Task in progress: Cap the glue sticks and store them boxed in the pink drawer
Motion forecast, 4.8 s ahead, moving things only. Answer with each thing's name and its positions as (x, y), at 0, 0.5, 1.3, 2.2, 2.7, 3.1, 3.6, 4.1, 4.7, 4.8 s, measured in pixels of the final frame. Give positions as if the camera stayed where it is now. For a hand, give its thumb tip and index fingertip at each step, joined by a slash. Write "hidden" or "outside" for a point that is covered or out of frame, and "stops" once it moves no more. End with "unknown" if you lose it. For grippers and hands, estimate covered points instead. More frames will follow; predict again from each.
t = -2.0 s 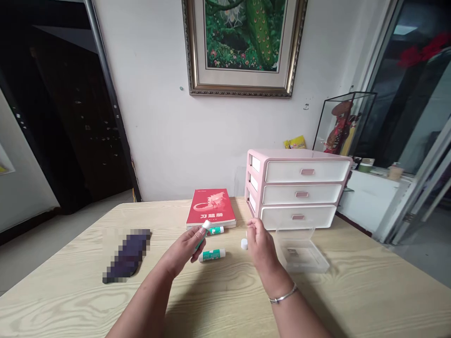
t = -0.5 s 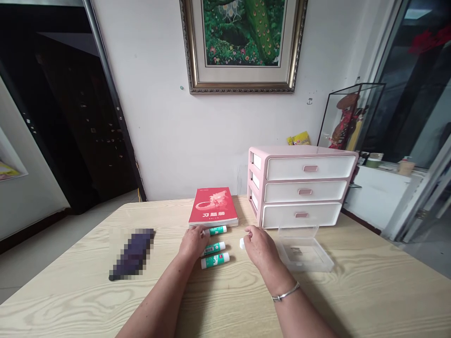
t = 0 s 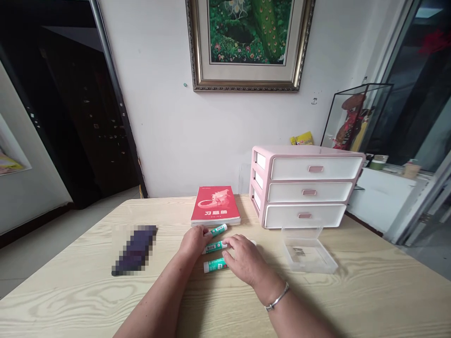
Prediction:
green and white glue stick: (216, 231) (214, 229) (229, 249) (205, 227) (216, 240) (221, 245) stops
white glue stick cap: (254, 242) (254, 242) (254, 242) (254, 242) (254, 242) (242, 247) (241, 246) (246, 246) stops
white glue stick cap: hidden hidden hidden (256, 231) (258, 244) (248, 248) (247, 248) hidden hidden hidden
left hand: (212, 235)/(209, 237) (211, 232)/(210, 234) (231, 253)/(232, 247) (212, 228)/(211, 236) (215, 240)/(216, 236) (222, 271)/(224, 240) (220, 269)/(222, 238) (223, 266)/(222, 238) (180, 210)/(194, 255) (172, 209)/(185, 263)
right hand: (227, 251)/(223, 245) (224, 252)/(221, 244) (233, 231)/(230, 242) (262, 223)/(256, 222) (261, 246)/(256, 242) (246, 251)/(242, 244) (241, 250)/(238, 232) (243, 247)/(244, 235) (247, 206)/(246, 254) (247, 205)/(250, 257)

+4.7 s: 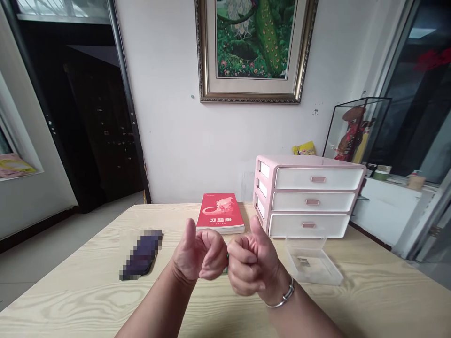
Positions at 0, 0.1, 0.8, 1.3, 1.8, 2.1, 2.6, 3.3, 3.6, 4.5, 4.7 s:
white glue stick cap: hidden hidden hidden hidden hidden hidden hidden (257, 259) (257, 259) (259, 255) (261, 249)
left hand: (193, 216)/(205, 260) (187, 215)/(198, 266) (179, 219)/(185, 273) (184, 214)/(190, 262) (182, 215)/(190, 264) (185, 213)/(191, 260) (182, 216)/(189, 264) (214, 226)/(210, 238) (217, 249)/(218, 243) (220, 251)/(223, 248) (219, 249)/(221, 250)

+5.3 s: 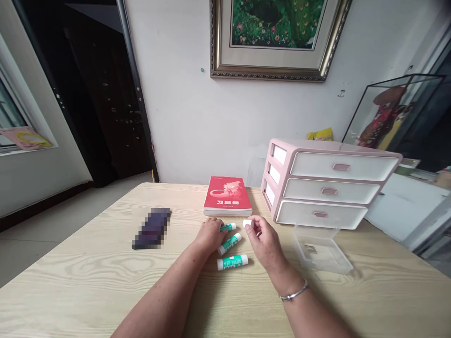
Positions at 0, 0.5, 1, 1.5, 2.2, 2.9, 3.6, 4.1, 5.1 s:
green and white glue stick: (226, 227) (218, 214) (225, 224) (230, 230) (231, 236) (232, 236) (233, 234) (233, 233) (228, 237)
white glue stick cap: (247, 223) (220, 245) (246, 221) (243, 224) (238, 231) (239, 234) (240, 232) (239, 229) (230, 229)
left hand: (226, 230)/(225, 228) (221, 216)/(220, 218) (229, 228)/(230, 226) (234, 234)/(236, 232) (234, 239)/(235, 244) (236, 239)/(233, 245) (233, 239)/(236, 235) (234, 239)/(235, 234) (229, 225)/(233, 240)
right hand: (247, 227)/(247, 222) (222, 250)/(218, 245) (248, 223)/(246, 217) (246, 228)/(241, 219) (240, 233)/(237, 228) (240, 228)/(237, 232) (241, 226)/(239, 234) (247, 225)/(242, 236) (229, 241)/(227, 231)

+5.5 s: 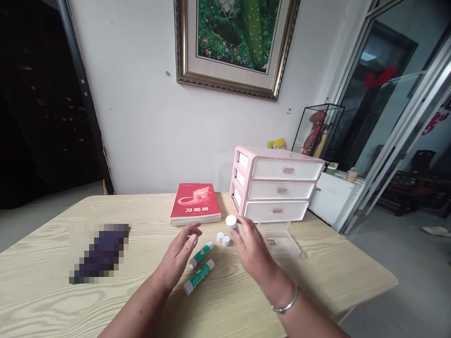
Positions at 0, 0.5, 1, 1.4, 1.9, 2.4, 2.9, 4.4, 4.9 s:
green and white glue stick: (201, 254) (201, 254) (202, 253) (203, 252) (200, 241) (208, 240) (210, 242) (207, 246) (206, 246)
green and white glue stick: (233, 228) (274, 240) (269, 238) (276, 240) stops
white glue stick cap: (226, 240) (226, 240) (226, 240) (225, 240) (223, 229) (220, 232) (219, 234) (215, 241) (214, 241)
white glue stick cap: (231, 221) (267, 238) stops
left hand: (196, 235)/(201, 225) (198, 236)/(198, 237) (205, 256)/(203, 251) (206, 260)/(205, 253) (205, 243)/(205, 245) (212, 244)/(212, 249) (211, 245)/(206, 258) (212, 248)/(212, 255) (211, 248)/(213, 252)
right hand: (234, 231)/(232, 219) (276, 242)/(275, 241) (266, 232)/(266, 232) (223, 242)/(227, 240) (225, 226)/(221, 226) (224, 232)/(217, 226) (223, 236)/(216, 227) (216, 242)/(211, 240) (216, 242)/(211, 238)

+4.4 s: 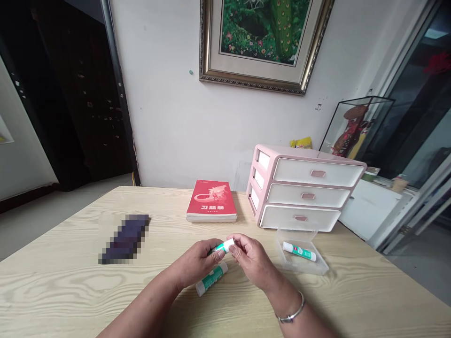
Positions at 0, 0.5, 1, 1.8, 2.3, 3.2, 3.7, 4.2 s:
green and white glue stick: (221, 249) (220, 248) (224, 246) (203, 243) (194, 245) (239, 250) (301, 253) (298, 258)
white glue stick cap: (230, 244) (229, 243) (230, 242) (208, 231) (196, 233) (239, 239) (289, 249) (287, 255)
left hand: (226, 251)/(226, 258) (225, 251)/(226, 255) (224, 250)/(228, 242) (207, 226)/(210, 246) (199, 223)/(199, 244) (213, 237)/(228, 233) (217, 237)/(221, 236) (220, 245)/(221, 247)
right hand: (230, 245)/(225, 242) (231, 245)/(226, 240) (232, 236)/(227, 246) (243, 231)/(235, 242) (239, 233)/(233, 244) (238, 250)/(236, 232) (304, 257)/(298, 250) (307, 261)/(299, 251)

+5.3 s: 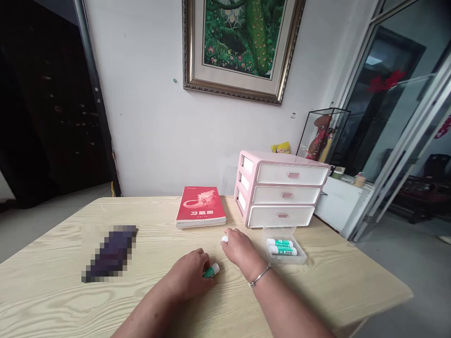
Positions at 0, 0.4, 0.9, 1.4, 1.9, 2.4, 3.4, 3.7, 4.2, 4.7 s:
green and white glue stick: (209, 272) (206, 250) (205, 249) (210, 245) (210, 248) (210, 248) (209, 246) (210, 249) (195, 250) (190, 250)
white glue stick cap: (225, 239) (226, 231) (221, 233) (220, 234) (217, 242) (216, 243) (214, 241) (216, 244) (200, 239) (192, 241)
left hand: (211, 279)/(207, 274) (211, 242)/(211, 249) (211, 241)/(213, 246) (215, 246)/(213, 254) (215, 250)/(213, 257) (215, 250)/(212, 258) (214, 250)/(212, 252) (214, 252)/(214, 250) (201, 232)/(200, 254) (192, 235)/(192, 252)
right hand: (225, 242)/(225, 235) (226, 226)/(225, 228) (224, 229)/(219, 227) (222, 237)/(217, 227) (217, 241)/(216, 241) (217, 242)/(214, 241) (217, 238)/(213, 236) (215, 237)/(214, 242) (220, 232)/(215, 235) (217, 236)/(212, 240)

